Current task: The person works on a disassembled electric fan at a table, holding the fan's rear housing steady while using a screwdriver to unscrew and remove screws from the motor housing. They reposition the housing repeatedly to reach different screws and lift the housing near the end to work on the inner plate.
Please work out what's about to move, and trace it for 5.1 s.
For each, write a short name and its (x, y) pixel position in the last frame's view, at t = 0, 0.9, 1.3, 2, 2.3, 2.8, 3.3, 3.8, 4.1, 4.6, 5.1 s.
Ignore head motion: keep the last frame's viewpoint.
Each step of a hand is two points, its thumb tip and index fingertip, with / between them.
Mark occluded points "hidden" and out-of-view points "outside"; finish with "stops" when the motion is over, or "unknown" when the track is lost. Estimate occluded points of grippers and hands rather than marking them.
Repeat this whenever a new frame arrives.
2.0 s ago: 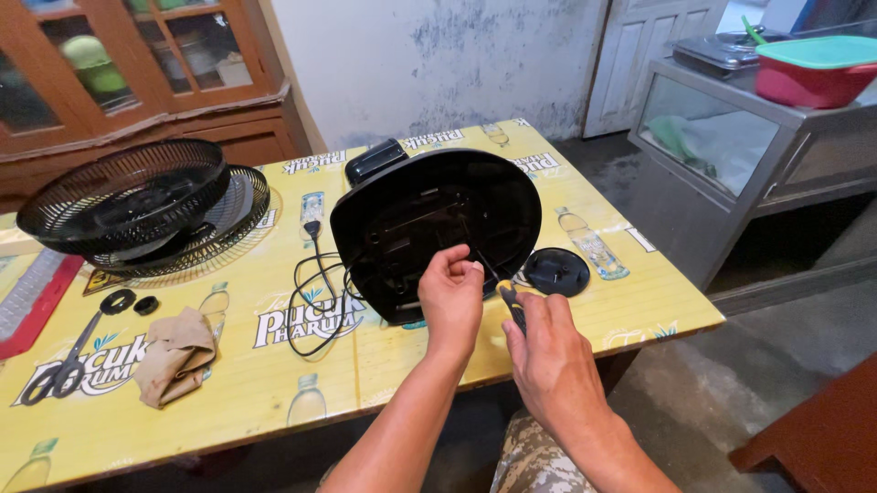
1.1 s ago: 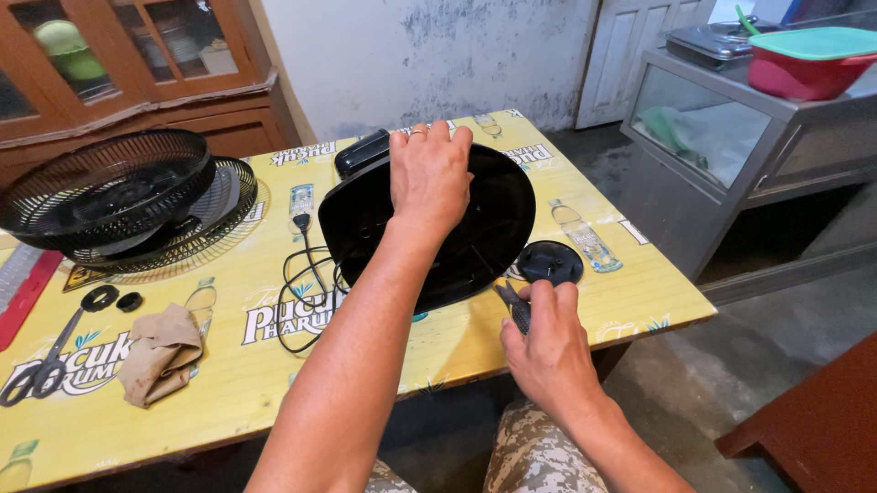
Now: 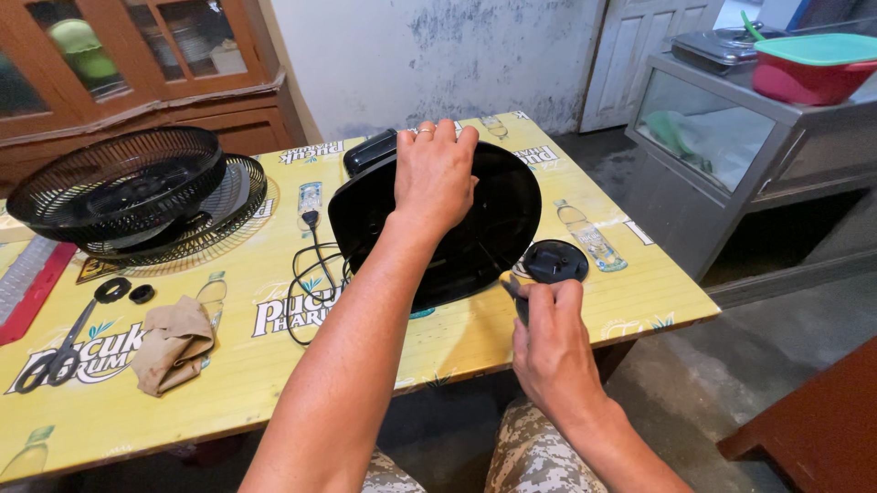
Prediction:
yellow and black screwdriver: (515, 292) (509, 283) (513, 278) (513, 281) (515, 281) (513, 278) (512, 273) (515, 277) (510, 278) (510, 280) (499, 288)
left hand: (469, 180)/(464, 146) (474, 179)/(466, 145) (474, 179)/(469, 143) (466, 161)/(468, 144) (468, 168)/(468, 147) stops
right hand: (520, 324)/(527, 288) (505, 315)/(527, 280) (512, 309)/(522, 268) (522, 313)/(528, 281) (518, 310)/(532, 276) (510, 301)/(531, 283) (508, 303)/(533, 282) (517, 306)/(525, 271) (505, 310)/(523, 277) (510, 310)/(531, 297) (491, 301)/(512, 285)

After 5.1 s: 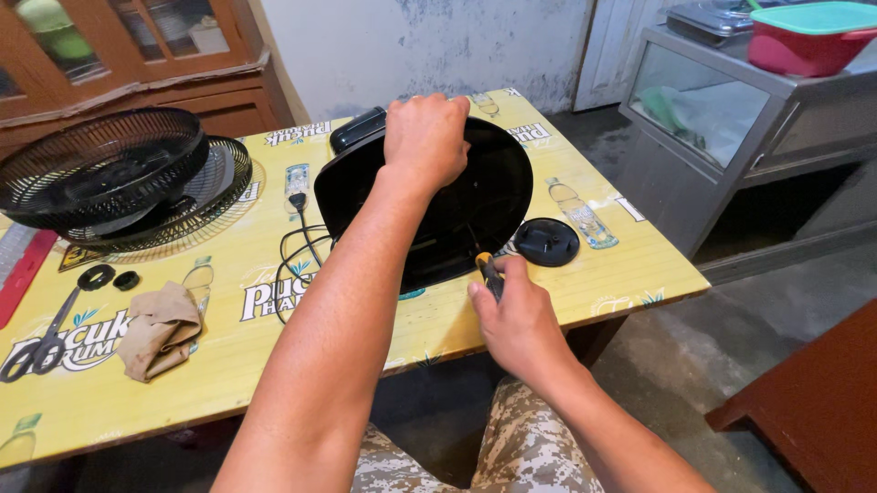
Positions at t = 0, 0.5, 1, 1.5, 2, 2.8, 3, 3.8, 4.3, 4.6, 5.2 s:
yellow and black screwdriver: (486, 267) (491, 259) (488, 260) (489, 255) (497, 251) (495, 258) (502, 255) (501, 263) stops
left hand: (462, 145)/(454, 122) (453, 139)/(453, 121) (459, 140)/(453, 122) (444, 136)/(452, 122) (455, 140)/(453, 119) (451, 138)/(443, 124) (457, 140)/(445, 120) (445, 212)/(467, 183) stops
right hand: (478, 280)/(500, 264) (499, 261)/(497, 265) (487, 279)/(501, 265) (490, 290)/(497, 265) (505, 251)/(506, 256) (504, 262)/(517, 252) (512, 269)/(519, 260) (500, 287)/(512, 258) (497, 266)/(512, 251) (496, 285)/(514, 250) (499, 281)/(518, 258)

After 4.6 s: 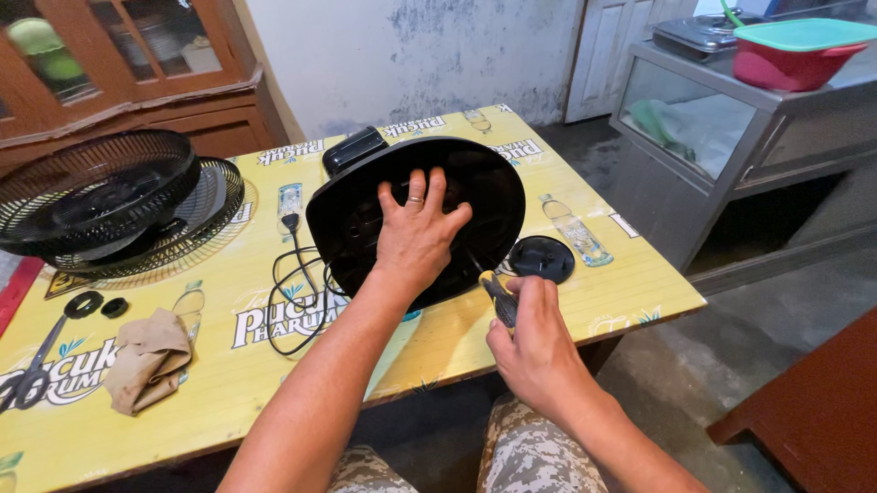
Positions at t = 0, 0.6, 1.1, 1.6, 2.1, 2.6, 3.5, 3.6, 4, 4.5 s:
left hand: (441, 234)/(461, 208) (445, 236)/(459, 210) (444, 236)/(458, 210) (442, 237)/(457, 211) (441, 239)/(457, 211) (441, 241)/(456, 211) (440, 242)/(456, 212) (440, 243)/(455, 211) (440, 242)/(455, 210) (460, 252)/(462, 214)
right hand: (491, 312)/(509, 276) (494, 307)/(513, 283) (481, 318)/(503, 288) (486, 315)/(505, 283) (491, 322)/(498, 282) (495, 310)/(504, 282) (491, 310)/(511, 295) (496, 302)/(521, 287) (503, 284)/(514, 281) (490, 302)/(514, 275)

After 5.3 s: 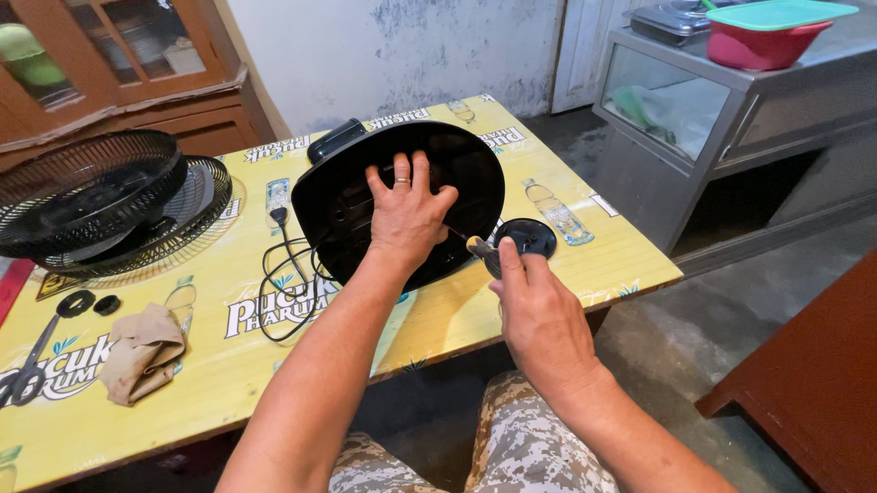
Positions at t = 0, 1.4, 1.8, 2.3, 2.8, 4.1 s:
left hand: (439, 227)/(443, 193) (448, 232)/(442, 195) (444, 231)/(442, 192) (443, 230)/(444, 194) (423, 213)/(438, 194) (430, 224)/(441, 190)
right hand: (496, 288)/(508, 243) (477, 282)/(492, 264) (475, 289)/(487, 269) (475, 274)/(502, 267) (477, 272)/(500, 270) (479, 288)/(486, 255)

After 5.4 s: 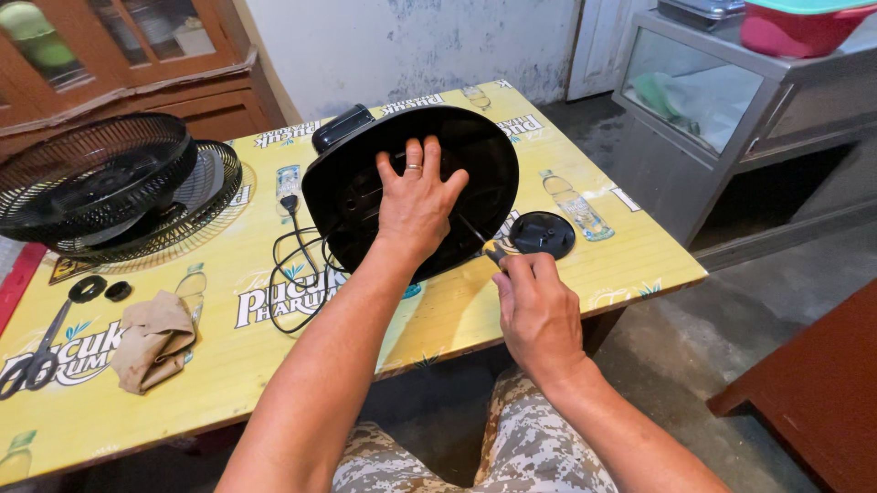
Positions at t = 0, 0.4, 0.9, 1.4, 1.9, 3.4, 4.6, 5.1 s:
yellow and black screwdriver: (495, 252) (488, 255) (486, 254) (487, 257) (491, 258) (552, 234) (530, 186) (528, 185)
left hand: (435, 207)/(454, 179) (437, 206)/(451, 180) (435, 203)/(450, 179) (436, 206)/(451, 179) (438, 210)/(451, 179) (486, 286)/(483, 279) (506, 261)/(492, 254) (502, 219)/(486, 215)
right hand: (497, 281)/(504, 261) (491, 286)/(498, 257) (493, 291)/(504, 265) (486, 289)/(501, 266) (496, 270)/(515, 266) (556, 264)/(560, 255) (532, 208)/(532, 201) (530, 208)/(529, 201)

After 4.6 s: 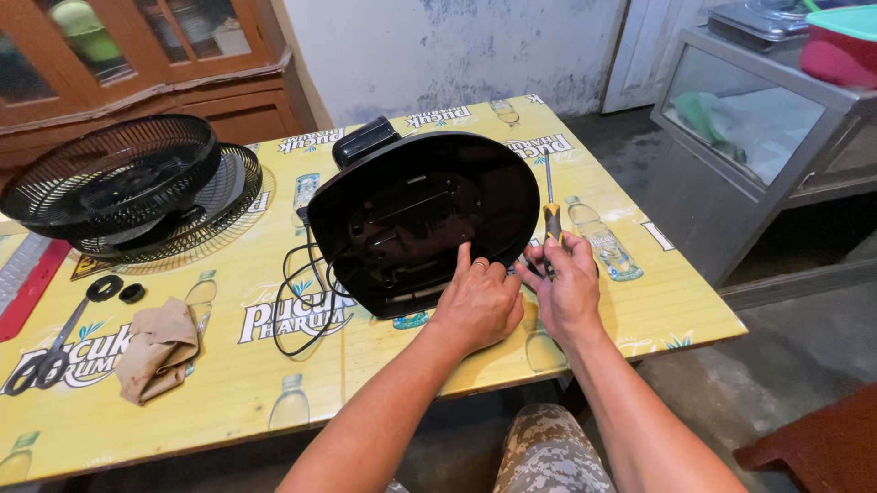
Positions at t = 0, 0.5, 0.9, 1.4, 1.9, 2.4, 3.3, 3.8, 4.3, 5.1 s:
black plastic fan housing: (422, 220) (424, 220) (424, 219) (424, 220) (424, 220) (375, 155) (352, 23) (355, 16) (363, 58) (394, 136)
yellow and black screwdriver: (552, 219) (550, 217) (548, 217) (548, 219) (529, 184) (507, 141) (506, 47) (515, 40) (523, 77) (550, 158)
left hand: (519, 300)/(506, 290) (518, 258)/(500, 253) (496, 241)/(483, 238) (490, 248)/(478, 245) (469, 307)/(469, 283) (435, 240)/(440, 200) (413, 130)/(413, 109) (415, 113)/(415, 92) (416, 159)/(422, 112) (390, 102)/(386, 61)
right hand: (552, 243)/(553, 234) (550, 243)/(550, 234) (550, 241)/(550, 234) (547, 241)/(550, 233) (509, 235)/(515, 230) (482, 168)/(479, 154) (477, 49)/(482, 28) (475, 43)/(486, 18) (484, 82)/(494, 48) (516, 165)/(523, 126)

